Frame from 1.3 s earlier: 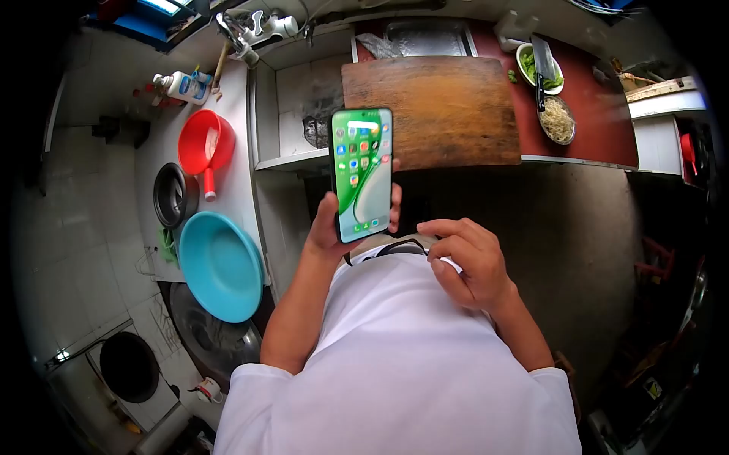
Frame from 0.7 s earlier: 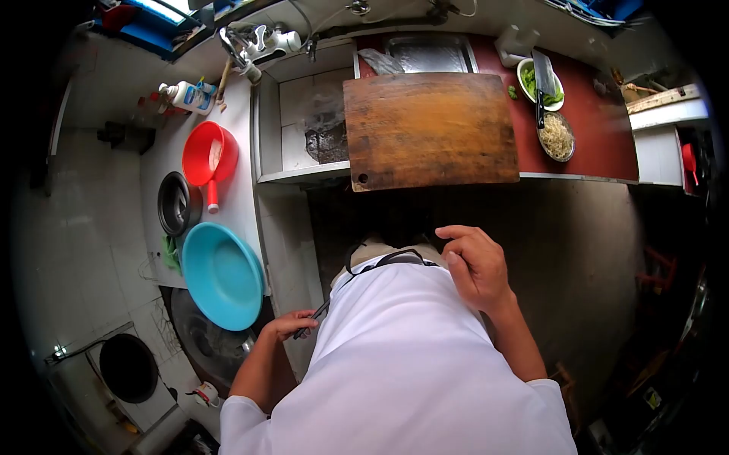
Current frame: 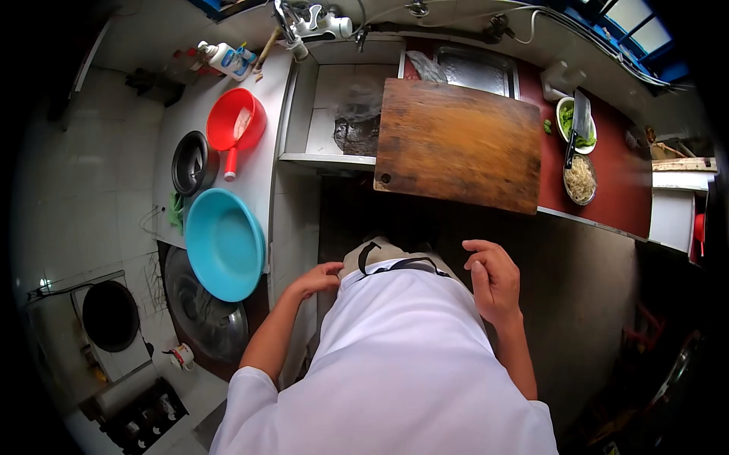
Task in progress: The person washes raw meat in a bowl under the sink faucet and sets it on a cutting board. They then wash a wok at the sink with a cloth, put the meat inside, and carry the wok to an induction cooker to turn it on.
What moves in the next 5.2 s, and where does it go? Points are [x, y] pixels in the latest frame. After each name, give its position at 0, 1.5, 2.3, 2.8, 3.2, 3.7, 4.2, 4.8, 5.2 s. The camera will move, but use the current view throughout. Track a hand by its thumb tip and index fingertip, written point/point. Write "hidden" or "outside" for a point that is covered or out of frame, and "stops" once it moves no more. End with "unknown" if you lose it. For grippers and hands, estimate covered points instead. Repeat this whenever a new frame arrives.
red plastic water scoop: [236, 122] [238, 76] [276, 54] [269, 56] [301, 48] [268, 57] [306, 52] [286, 61] [284, 49]
piece of raw pork belly: [241, 123] [239, 83] [275, 63] [267, 65] [299, 56] [268, 62] [303, 59] [304, 86] [292, 62]
chrome faucet lever: [314, 16] [305, 8] [324, 7] [329, 6] stops
left hand: [341, 282]/[343, 265] [280, 141]/[285, 139] [312, 127]/[311, 127] [308, 121]/[305, 123] [324, 119]/[322, 120] [299, 120]/[299, 120] [321, 123]/[326, 120] [308, 136]/[310, 133] [308, 119]/[309, 118]
right hand: [475, 262]/[474, 265] [308, 21]/[337, 10] [334, 12]/[327, 4] [347, 16]/outside [375, 21]/[385, 10] [366, 36]/[370, 30] [356, 73]/[362, 70] [328, 116]/[342, 100] [323, 79]/[319, 80]

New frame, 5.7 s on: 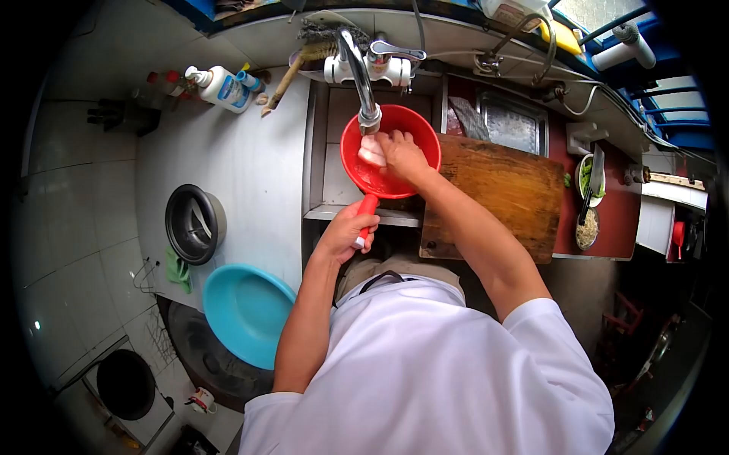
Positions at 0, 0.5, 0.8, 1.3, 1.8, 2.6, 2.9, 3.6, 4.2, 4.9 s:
red plastic water scoop: [390, 152] [357, 152] [352, 163] [350, 174] [350, 178] [293, 235] [287, 243] [331, 178] [317, 176] [285, 191]
piece of raw pork belly: [374, 151] [356, 150] [357, 155] [361, 161] [361, 163] [341, 185] [331, 196] [422, 185] [456, 205] [497, 232]
chrome faucet lever: [396, 50] [396, 50] [390, 50] [388, 53] [386, 57] [377, 64] stops
left hand: [377, 217]/[377, 211] [361, 208]/[360, 203] [360, 212]/[358, 208] [362, 215]/[362, 209] [361, 217]/[362, 209] [353, 254]/[350, 250] [345, 259]/[342, 255] [324, 218]/[313, 197] [301, 225]/[284, 205] [258, 210]/[271, 210]
right hand: [385, 169]/[379, 133] [417, 85]/[426, 68] [402, 62]/[414, 45] unknown

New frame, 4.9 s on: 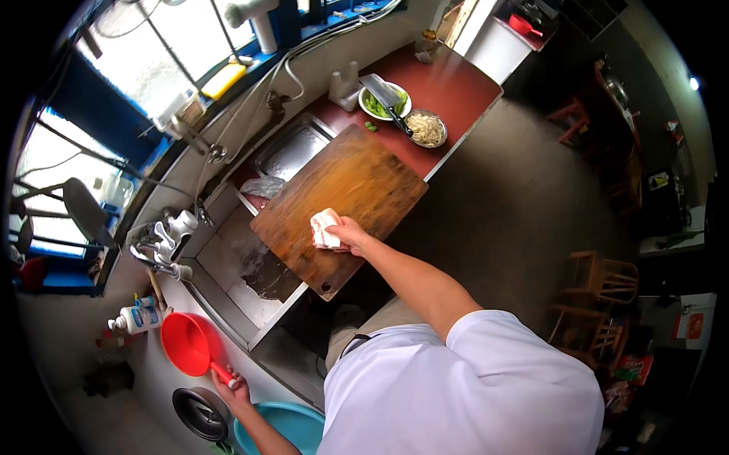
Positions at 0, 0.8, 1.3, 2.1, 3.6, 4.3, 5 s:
red plastic water scoop: [191, 344] [231, 318] stops
piece of raw pork belly: [327, 230] [370, 192] stops
domed steel wok lid: hidden hidden [531, 14] [531, 14] [531, 14] [532, 13] [553, 27]
left hand: [210, 368]/[219, 361] [477, 218]/[472, 209] [537, 134]/[532, 135] [564, 94]/[559, 96] [536, 31]/[537, 35] [535, 21]/[530, 17] [536, 21]/[535, 21]
right hand: [325, 225]/[326, 220] [501, 205]/[496, 206] [541, 277]/[540, 280] [589, 148]/[588, 149] [541, 33]/[543, 37] [532, 10]/[530, 7] [557, 23]/[556, 21]

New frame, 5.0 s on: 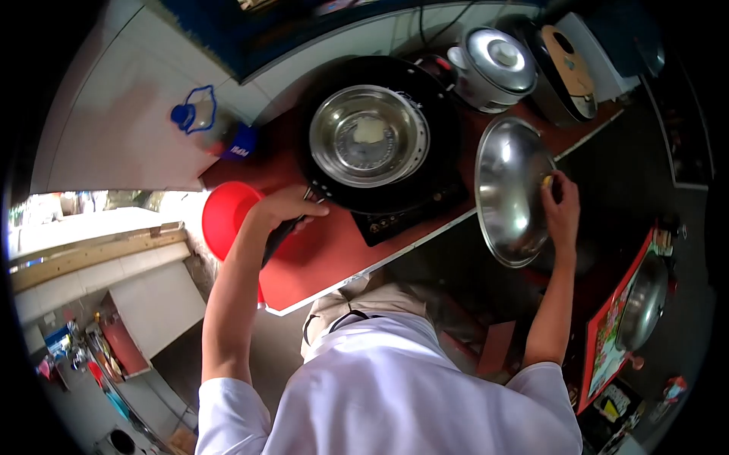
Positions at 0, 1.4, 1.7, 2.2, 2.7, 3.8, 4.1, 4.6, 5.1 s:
domed steel wok lid: [516, 192] [525, 202] [487, 221] [175, 348] [138, 375] [135, 355] stops
black long-handled wok: [379, 134] [353, 184] [261, 259] [195, 391] [195, 419] [155, 416] [142, 410] [125, 397] [114, 382]
shiny steel bowl: [364, 135] [315, 206] [228, 322] [186, 425] [187, 440] [149, 428] [135, 418] [120, 398] [100, 353]
perforated steel steamer plate: [419, 136] hidden hidden [181, 421] [176, 427] [138, 421] [134, 420] [121, 412] [104, 388]
left hand: [327, 211]/[319, 211] [305, 313]/[300, 311] [253, 395]/[247, 393] outside outside [160, 442]/[161, 441] [147, 434]/[148, 435] [131, 421]/[131, 422] [118, 405]/[118, 406]
right hand: [546, 186]/[555, 171] [555, 196]/[563, 178] [527, 222]/[536, 192] [148, 363]/[136, 344] [127, 379]/[120, 374] [126, 359]/[116, 351] [114, 400]/[113, 399] [112, 395]/[113, 391] [98, 359]/[97, 356]

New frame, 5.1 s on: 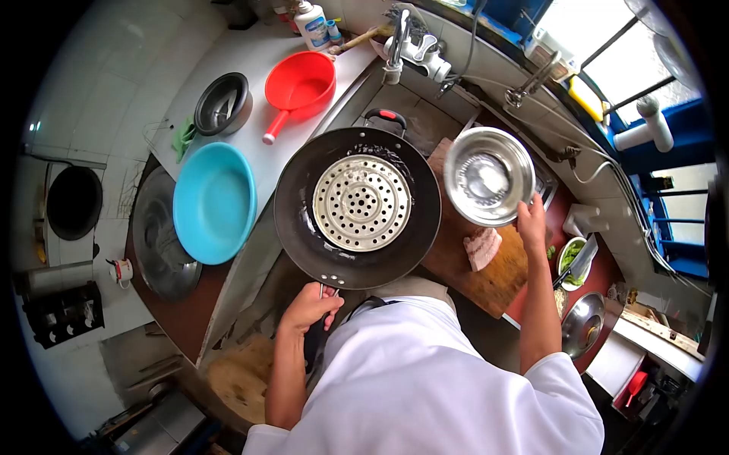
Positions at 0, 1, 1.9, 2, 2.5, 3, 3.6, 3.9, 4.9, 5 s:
chrome faucet lever: [425, 47] [425, 47] [425, 47] [425, 47] [425, 47] [425, 47] [425, 47] [426, 36] [415, 35] [415, 35]
black long-handled wok: [358, 208] [362, 149] [372, 112] [374, 111] [371, 117] [348, 137] [347, 146] stops
perforated steel steamer plate: [362, 202] [368, 154] [414, 124] [426, 128] [568, 228] [542, 235] [521, 227] stops
gray dishcloth: hidden hidden hidden hidden hidden hidden hidden hidden [457, 90] [425, 91]
left hand: [342, 301]/[334, 301] [324, 217]/[319, 217] [319, 142]/[316, 145] [319, 139]/[316, 142] [319, 151]/[314, 155] [309, 191]/[305, 194] [309, 208]/[303, 210] [309, 208]/[303, 209] [312, 207]/[308, 209] [312, 207]/[308, 209]
right hand: [521, 203]/[521, 194] [374, 191]/[377, 190] [433, 151]/[425, 144] [445, 158]/[438, 151] [551, 261]/[564, 250] [516, 263]/[529, 246] [450, 96]/[452, 112] [410, 39]/[418, 64] [456, 89]/[461, 89] [434, 97]/[434, 95]

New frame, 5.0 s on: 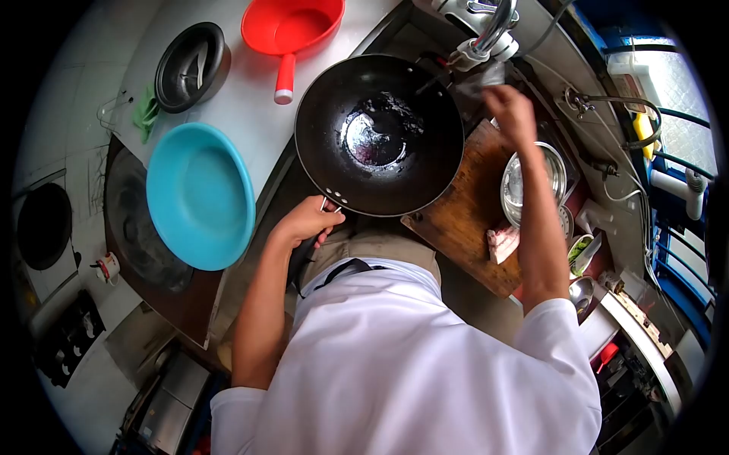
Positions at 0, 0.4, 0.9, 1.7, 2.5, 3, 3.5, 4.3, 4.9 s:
black long-handled wok: [379, 135] [377, 135] [374, 135] [378, 134] [378, 134] [381, 136] [381, 138] [403, 132] [423, 102]
gray dishcloth: [483, 80] [359, 153] [374, 80] [344, 143] [369, 179] [341, 139] [390, 99] [456, 156] [497, 194]
left hand: [344, 217]/[338, 218] [343, 213]/[337, 217] [338, 211]/[330, 215] [338, 210]/[331, 214] [338, 211]/[331, 215] [339, 211]/[332, 215] [338, 214]/[331, 217] [353, 202]/[349, 201] [353, 168]/[345, 167]
right hand: [495, 93]/[492, 87] [363, 176]/[363, 152] [348, 112]/[357, 91] [335, 183]/[336, 157] [360, 208]/[366, 190] [326, 173]/[330, 150] [356, 126]/[369, 104] [461, 181]/[462, 168] [485, 217]/[499, 200]

